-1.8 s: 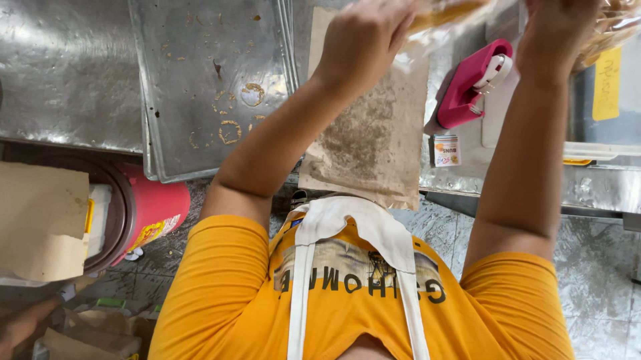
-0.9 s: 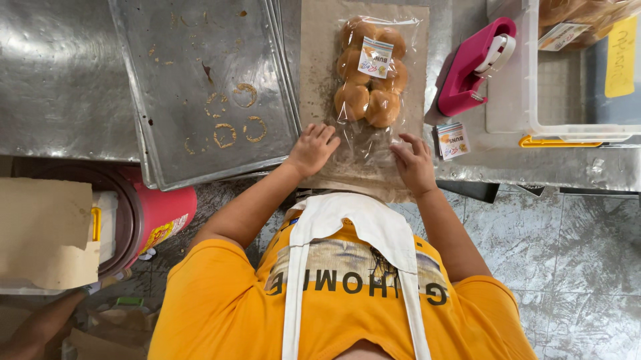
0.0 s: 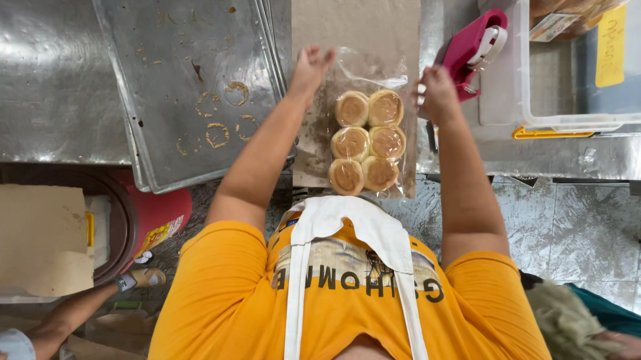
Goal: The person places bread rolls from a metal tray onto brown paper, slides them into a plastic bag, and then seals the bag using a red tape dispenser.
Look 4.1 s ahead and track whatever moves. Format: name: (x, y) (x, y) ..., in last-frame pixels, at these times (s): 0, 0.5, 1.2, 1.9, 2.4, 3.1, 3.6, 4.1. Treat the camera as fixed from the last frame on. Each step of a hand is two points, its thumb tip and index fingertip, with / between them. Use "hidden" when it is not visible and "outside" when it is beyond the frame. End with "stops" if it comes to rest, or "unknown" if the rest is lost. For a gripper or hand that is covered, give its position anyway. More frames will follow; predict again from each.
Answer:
clear plastic bag of six bread rolls: (369, 128) (358, 123) (354, 124) stops
left hand: (336, 53)/(320, 48) (338, 85)/(319, 64) (320, 72)/(310, 57) (321, 57)/(310, 45) (400, 147)/(398, 122) (316, 64)/(304, 52) (321, 68)/(312, 51) (321, 67)/(322, 59)
right hand: (424, 69)/(424, 66) (394, 96)/(405, 88) (401, 76)/(413, 67) (406, 58)/(416, 52) (403, 63)/(419, 53) (398, 77)/(410, 65) (400, 74)/(410, 59) (400, 69)/(400, 58)

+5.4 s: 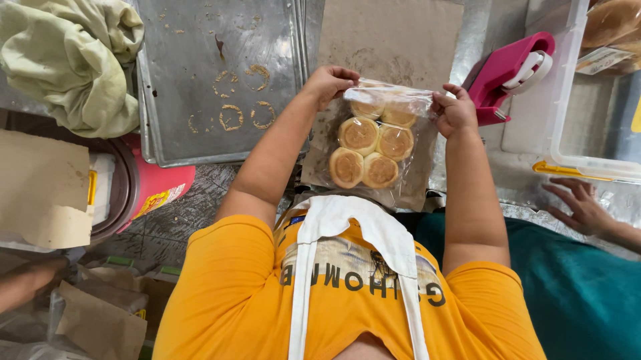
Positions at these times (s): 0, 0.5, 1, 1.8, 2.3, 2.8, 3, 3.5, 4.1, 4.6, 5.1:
left hand: (353, 83)/(357, 75) (350, 83)/(355, 79) (349, 76)/(352, 70) (352, 72)/(351, 70) (347, 90)/(352, 90) (353, 90)/(358, 82) (363, 112)/(370, 96) (354, 121)/(361, 103) (358, 121)/(364, 104) (356, 119)/(363, 105) (359, 111)/(367, 106)
right hand: (436, 95)/(445, 88) (425, 107)/(442, 92) (430, 100)/(436, 94) (439, 93)/(442, 94) (435, 121)/(441, 109) (390, 126)/(398, 104) (391, 126)/(398, 105) (440, 126)/(454, 116) (512, 109)/(503, 112) (481, 125)/(478, 133) (404, 111)/(407, 103)

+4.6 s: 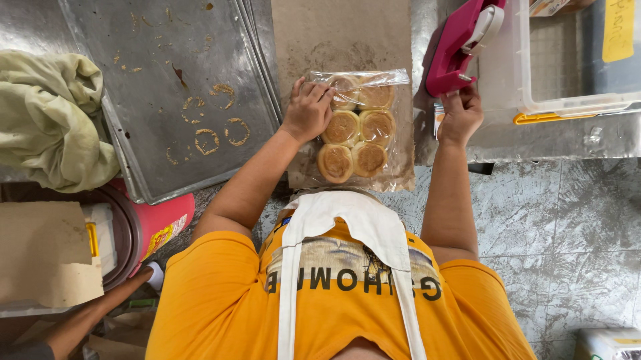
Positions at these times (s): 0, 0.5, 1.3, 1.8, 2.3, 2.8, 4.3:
left hand: (328, 106)/(332, 91) (329, 98)/(336, 92) (330, 95)/(337, 85) (329, 94)/(337, 82) (345, 117)/(337, 95) (345, 115)/(335, 94) (374, 119)/(369, 89)
right hand: (454, 91)/(453, 99) (372, 89)/(374, 81) (342, 88)/(360, 75) (370, 96)/(388, 80) (480, 62)/(472, 63) (458, 85)/(459, 88) (381, 87)/(399, 80)

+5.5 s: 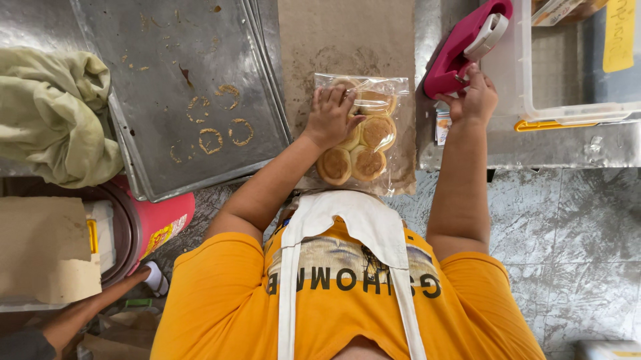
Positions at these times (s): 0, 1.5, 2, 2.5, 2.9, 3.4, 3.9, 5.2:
clear plastic bag of six bread rolls: (360, 131) (359, 130) (360, 130) (361, 132) (363, 140) (517, 103) (607, 35) outside
left hand: (364, 117)/(353, 91) (366, 116)/(357, 91) (367, 116)/(360, 88) (371, 121)/(365, 84) (348, 141)/(318, 99) (395, 127)/(383, 59) (362, 155)/(361, 115) outside
right hand: (474, 66)/(468, 68) (376, 82)/(391, 73) (369, 91)/(388, 83) (370, 100)/(390, 90) (390, 126)/(396, 121) (559, 103)/(555, 102) outside outside

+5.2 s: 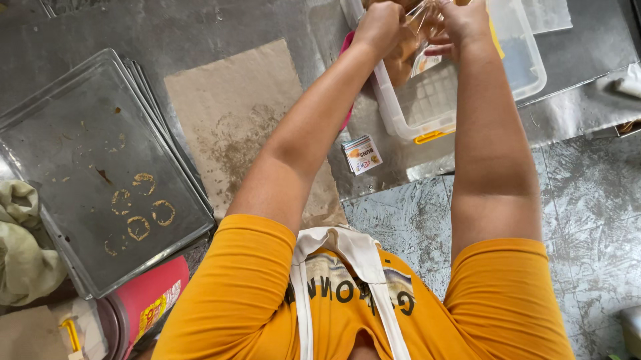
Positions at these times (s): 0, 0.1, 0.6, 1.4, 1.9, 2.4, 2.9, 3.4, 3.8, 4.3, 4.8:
clear plastic bag of six bread rolls: (426, 22) (441, 19) (445, 32) hidden hidden hidden (45, 306) stops
metal baking tray: hidden hidden hidden hidden hidden hidden hidden hidden hidden (226, 239) (237, 266)
cluster of six bread rolls: hidden hidden hidden hidden hidden hidden hidden hidden hidden (252, 223) (256, 269)
left hand: (404, 14)/(405, 17) (397, 15)/(399, 19) (397, 20)/(400, 20) (369, 250)/(380, 240) (334, 303)/(343, 287) (331, 293)/(332, 281) (242, 236)/(236, 224) (198, 182)/(189, 175) (190, 177)/(182, 171) (204, 230)/(200, 220) (199, 284)/(211, 285)
right hand: outside/(458, 5) (442, 5)/(453, 15) (445, 22)/(421, 34) (398, 260)/(392, 246) (374, 286)/(373, 274) (378, 287)/(378, 276) (318, 247)/(317, 238) (268, 171)/(272, 162) (276, 151)/(277, 145) (290, 202)/(293, 200) (311, 267)/(315, 264)

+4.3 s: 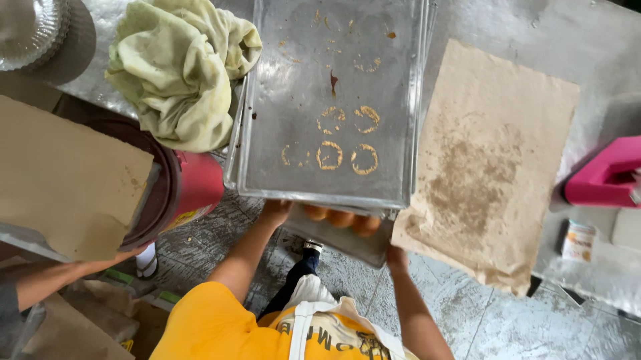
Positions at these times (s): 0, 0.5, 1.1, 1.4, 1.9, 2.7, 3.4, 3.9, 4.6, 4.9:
metal baking tray: (335, 228) (335, 263) (432, 342) outside (531, 213) (395, 119) stops
cluster of six bread rolls: (340, 218) (320, 263) (406, 320) (503, 350) (468, 188) (386, 123) (378, 131) (376, 158) (363, 168) (363, 168)
left hand: (292, 193)/(292, 180) (263, 241)/(261, 245) (361, 271)/(353, 272) (439, 275)/(432, 266) (362, 158)/(361, 142) (343, 117)/(331, 99) (378, 94)/(372, 91) (376, 130)/(371, 123) (335, 165)/(308, 147) (334, 166)/(308, 148)
right hand: (394, 227)/(391, 225) (379, 300)/(377, 296) outside outside (546, 263)/(534, 268) (447, 144)/(460, 131) (380, 98)/(385, 92) (380, 137)/(387, 122) (402, 181)/(408, 170) (399, 181)/(412, 165)

